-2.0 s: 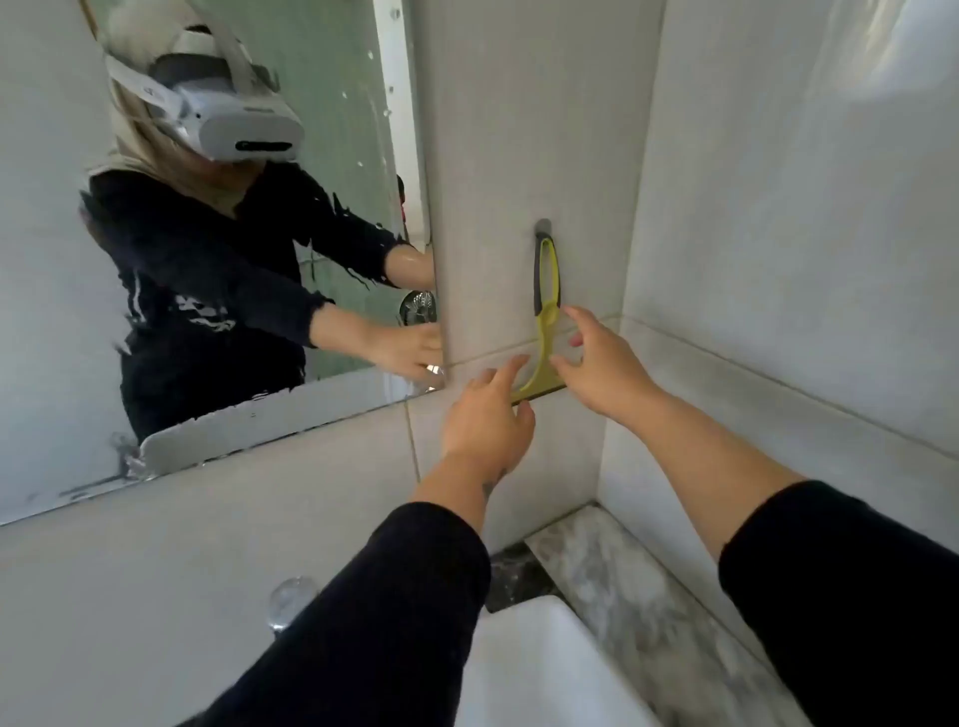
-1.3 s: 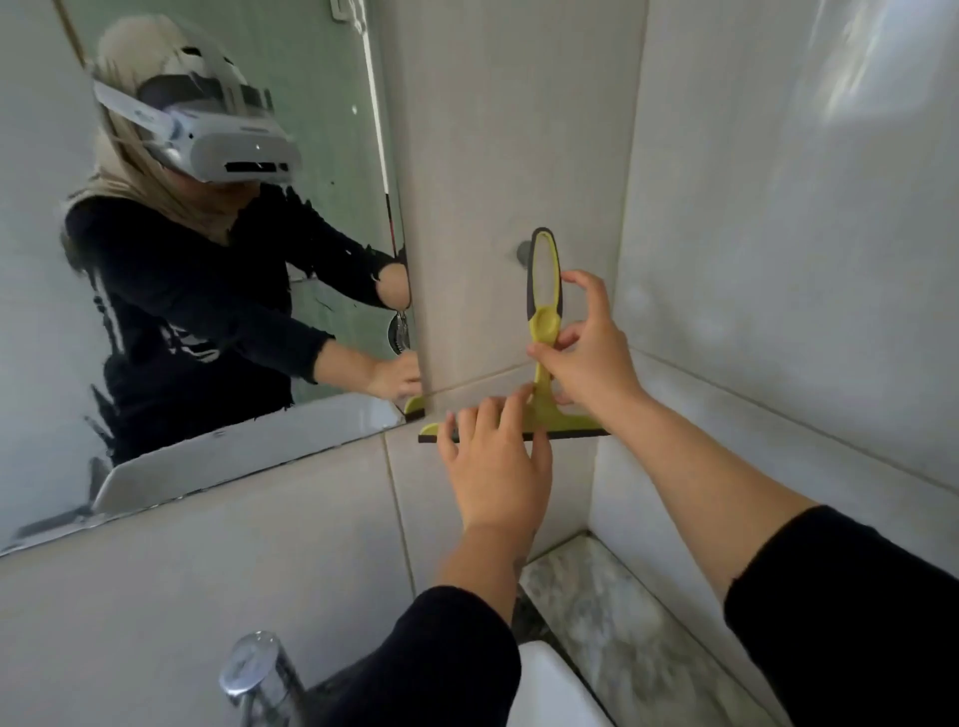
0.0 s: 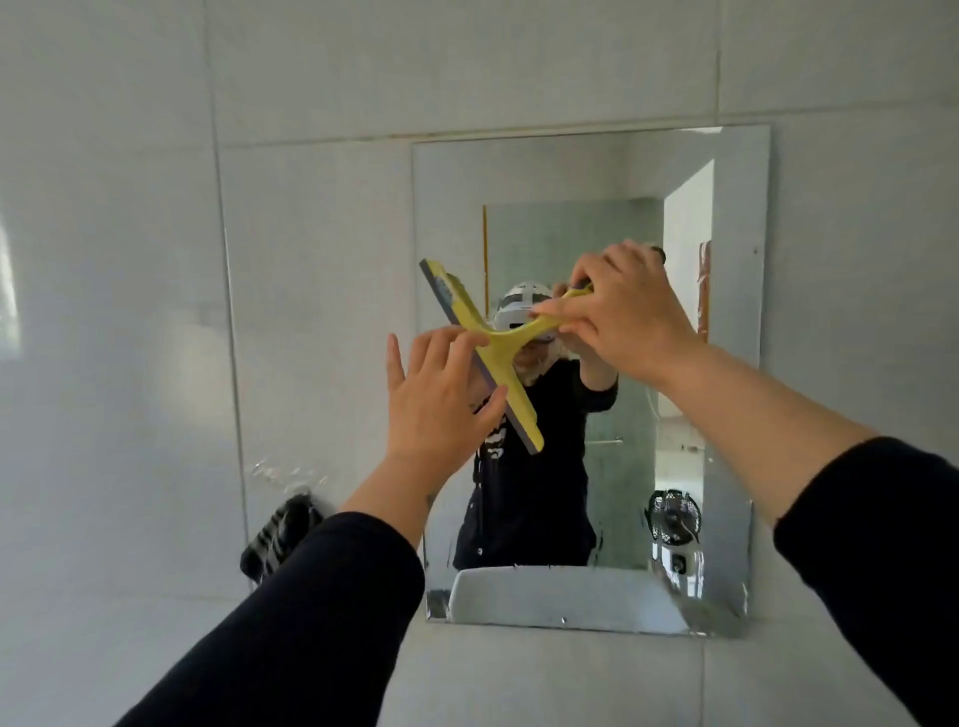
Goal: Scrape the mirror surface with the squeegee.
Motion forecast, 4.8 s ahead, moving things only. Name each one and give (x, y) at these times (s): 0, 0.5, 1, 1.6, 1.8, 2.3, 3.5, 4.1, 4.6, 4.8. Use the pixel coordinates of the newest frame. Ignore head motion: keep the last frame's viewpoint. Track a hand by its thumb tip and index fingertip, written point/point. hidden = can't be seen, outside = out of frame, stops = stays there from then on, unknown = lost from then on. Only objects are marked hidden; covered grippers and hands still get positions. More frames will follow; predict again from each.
yellow-green squeegee: (506, 342) (452, 165) (452, 164) (508, 170) (543, 170) (676, 175) (509, 273) (557, 293) (686, 296) (709, 320)
left hand: (503, 384)/(484, 346) (478, 363)/(452, 331) (510, 362)/(456, 306) (555, 372)/(505, 310) (553, 378)/(502, 312) (558, 379)/(509, 308) (484, 389)/(420, 330) (537, 413)/(482, 354) (575, 426)/(529, 356) (580, 432)/(532, 358)
right hand: (560, 323)/(538, 307) (503, 159)/(466, 133) (500, 162)/(465, 133) (562, 168)/(522, 137) (598, 168)/(555, 142) (720, 195)/(693, 163) (509, 306)/(519, 263) (588, 316)/(562, 280) (713, 332)/(695, 289) (721, 365)/(717, 319)

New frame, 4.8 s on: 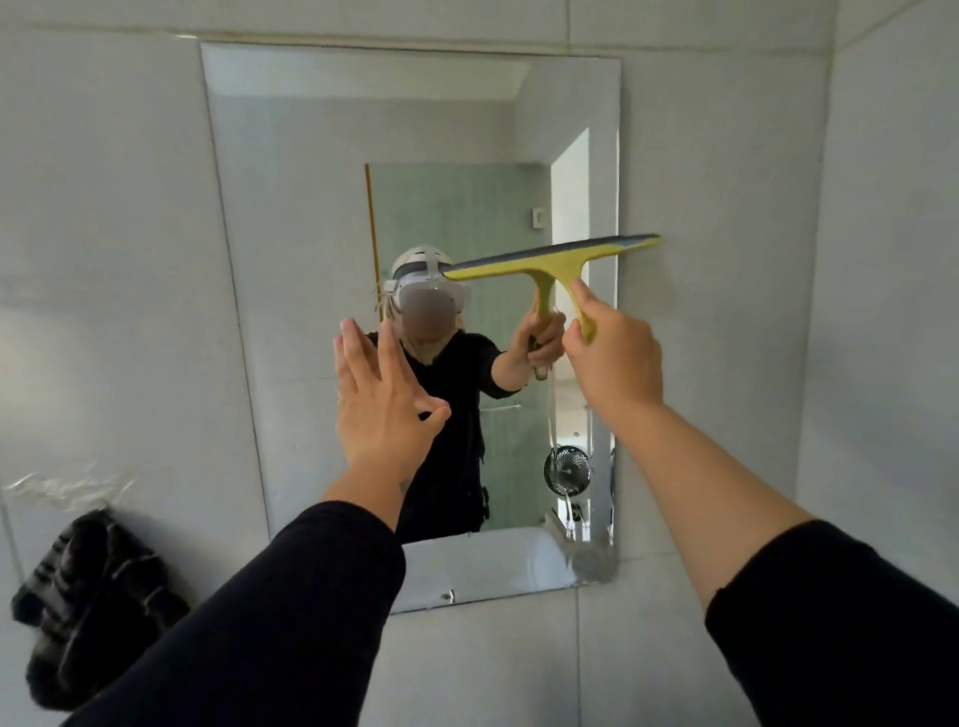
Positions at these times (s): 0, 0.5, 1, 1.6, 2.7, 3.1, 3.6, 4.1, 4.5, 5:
yellow-green squeegee: (565, 268) (489, 320) (357, 352) (468, 363) (503, 443) (359, 470) (441, 471) (534, 470) (554, 513) (432, 539)
left hand: (444, 400)/(384, 320) (380, 403)/(313, 327) (327, 418)/(250, 340) (420, 438)/(383, 356) (387, 403)/(368, 357) (348, 397)/(338, 344) (395, 425)/(384, 364) (426, 441)/(405, 364) (428, 443)/(407, 365) (376, 454)/(360, 385)
right hand: (578, 317)/(573, 268) (478, 363)/(497, 322) (375, 404)/(360, 351) (513, 399)/(477, 362) (495, 489)/(505, 446) (374, 542)/(364, 485) (496, 541)/(458, 488) (558, 517)/(539, 468) (556, 564)/(557, 516) (427, 597)/(436, 541)

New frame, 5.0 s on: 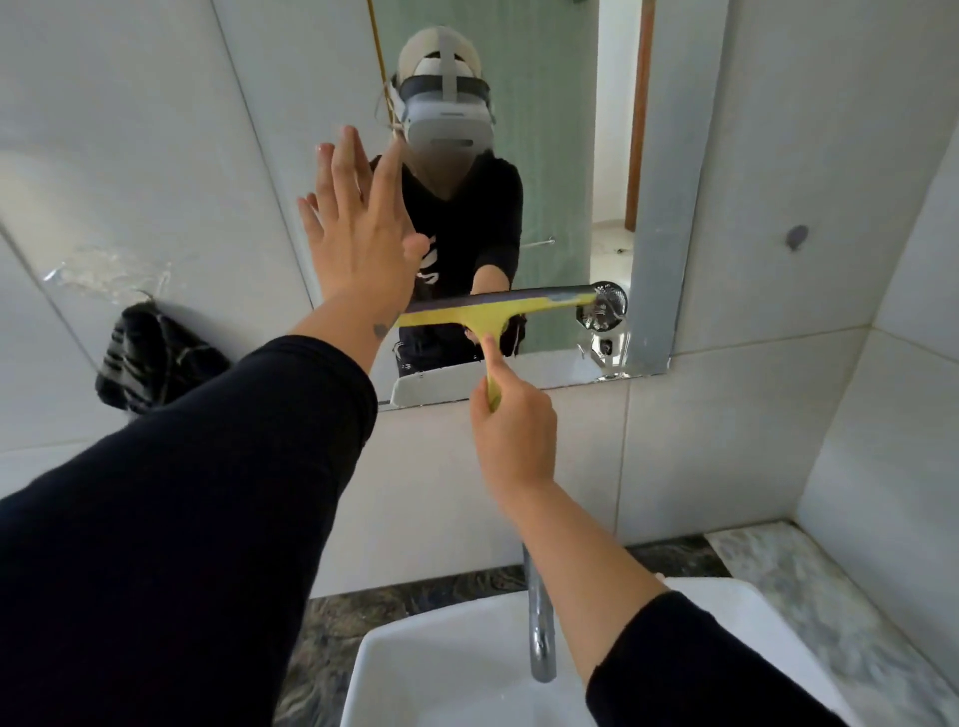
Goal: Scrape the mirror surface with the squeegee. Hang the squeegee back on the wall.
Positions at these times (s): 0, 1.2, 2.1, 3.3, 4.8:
yellow-green squeegee: (487, 321) (558, 341) (642, 365) (750, 472) (788, 372)
left hand: (417, 234)/(391, 144) (462, 313)/(439, 243) (538, 324)/(541, 247) (743, 387)/(735, 332) (716, 434)/(715, 389)
right hand: (485, 374)/(491, 323) (614, 401)/(576, 358) (662, 410)/(648, 366) (803, 498)/(786, 458) (773, 281)/(803, 239)

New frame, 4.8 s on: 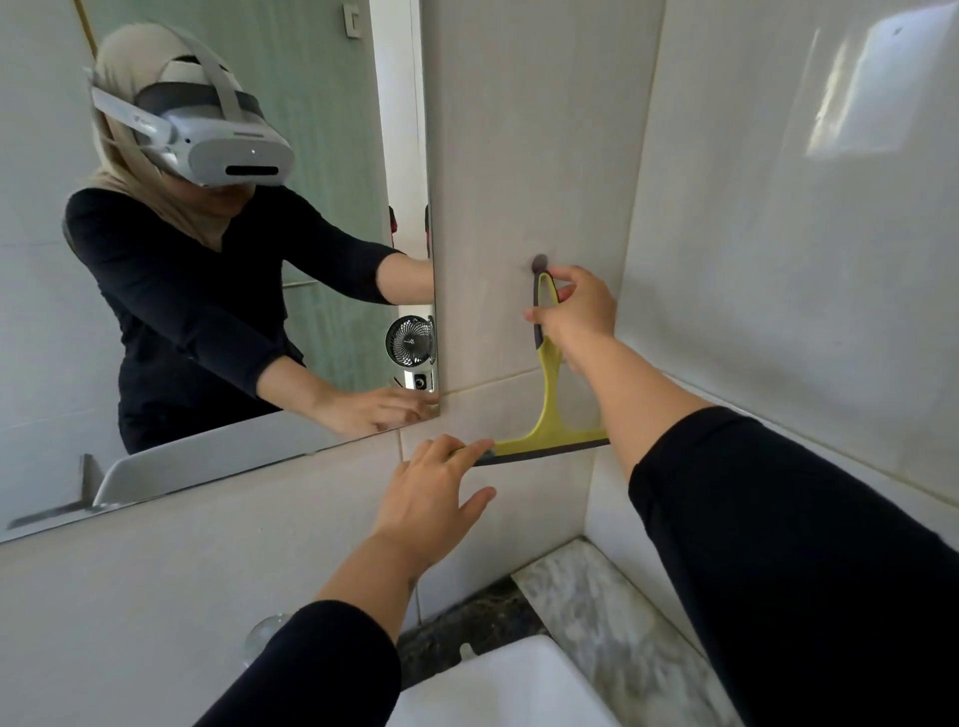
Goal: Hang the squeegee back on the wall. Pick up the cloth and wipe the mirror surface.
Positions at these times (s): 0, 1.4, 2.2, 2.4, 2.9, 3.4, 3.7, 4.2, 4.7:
left hand: (493, 480)/(489, 428) outside unknown
right hand: (526, 310)/(546, 268) outside unknown

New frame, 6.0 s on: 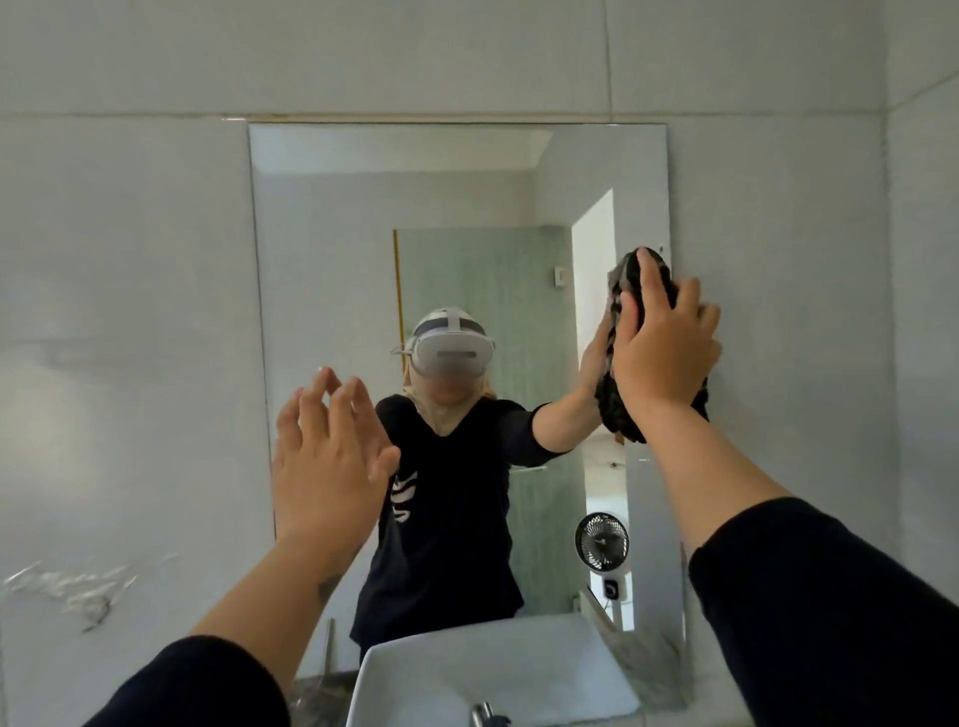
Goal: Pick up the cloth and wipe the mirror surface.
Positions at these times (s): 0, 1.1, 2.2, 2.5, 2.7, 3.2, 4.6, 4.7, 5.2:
dark striped cloth: (647, 348) (381, 478) (611, 567) (493, 552) (418, 573) (464, 633) (375, 710) (378, 723) outside
left hand: (389, 447)/(344, 382) (258, 498)/(227, 437) (392, 504)/(362, 434) (320, 492)/(330, 450) (256, 556)/(267, 501) (304, 646)/(278, 579) outside/(224, 649) outside/(230, 672) (98, 706)/(136, 666)
right hand: (634, 293)/(650, 256) (327, 491)/(280, 448) (595, 513)/(614, 475) (431, 507)/(434, 457) (352, 550)/(323, 497) (414, 614)/(384, 574) (326, 718)/(281, 660) outside/(276, 684) (142, 725)/(142, 658)

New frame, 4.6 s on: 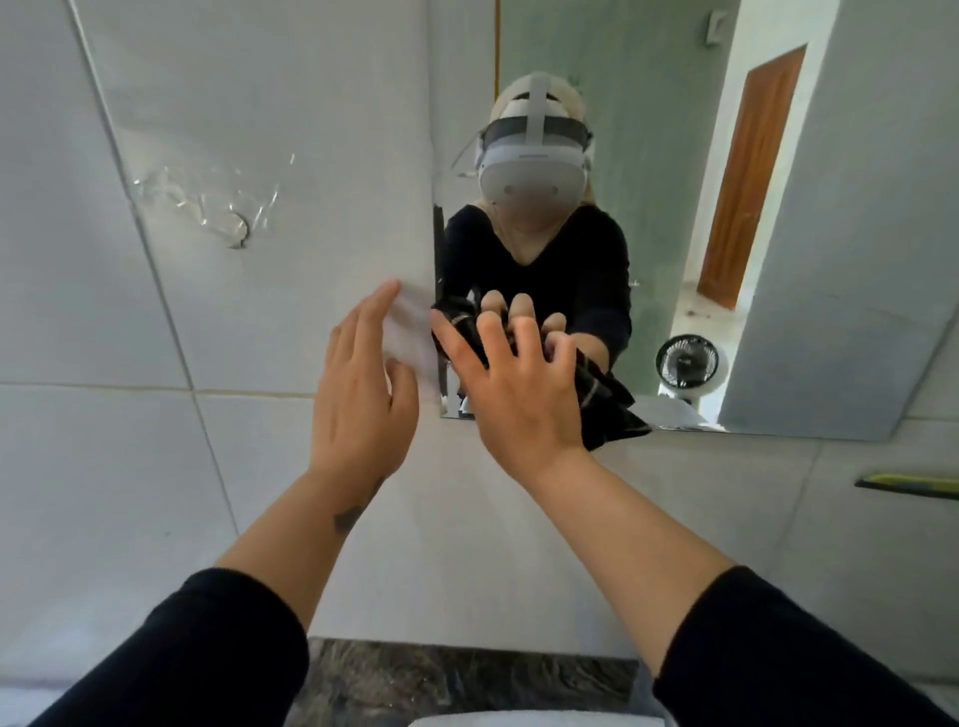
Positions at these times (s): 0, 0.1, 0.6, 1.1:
dark striped cloth: (547, 375) (550, 387) (346, 365) (250, 309)
left hand: (389, 359)/(392, 279) (389, 376)/(398, 307) (277, 295)/(307, 270) (190, 247)/(228, 211)
right hand: (491, 376)/(449, 309) (495, 391)/(442, 334) (323, 323)/(312, 263) (262, 265)/(261, 213)

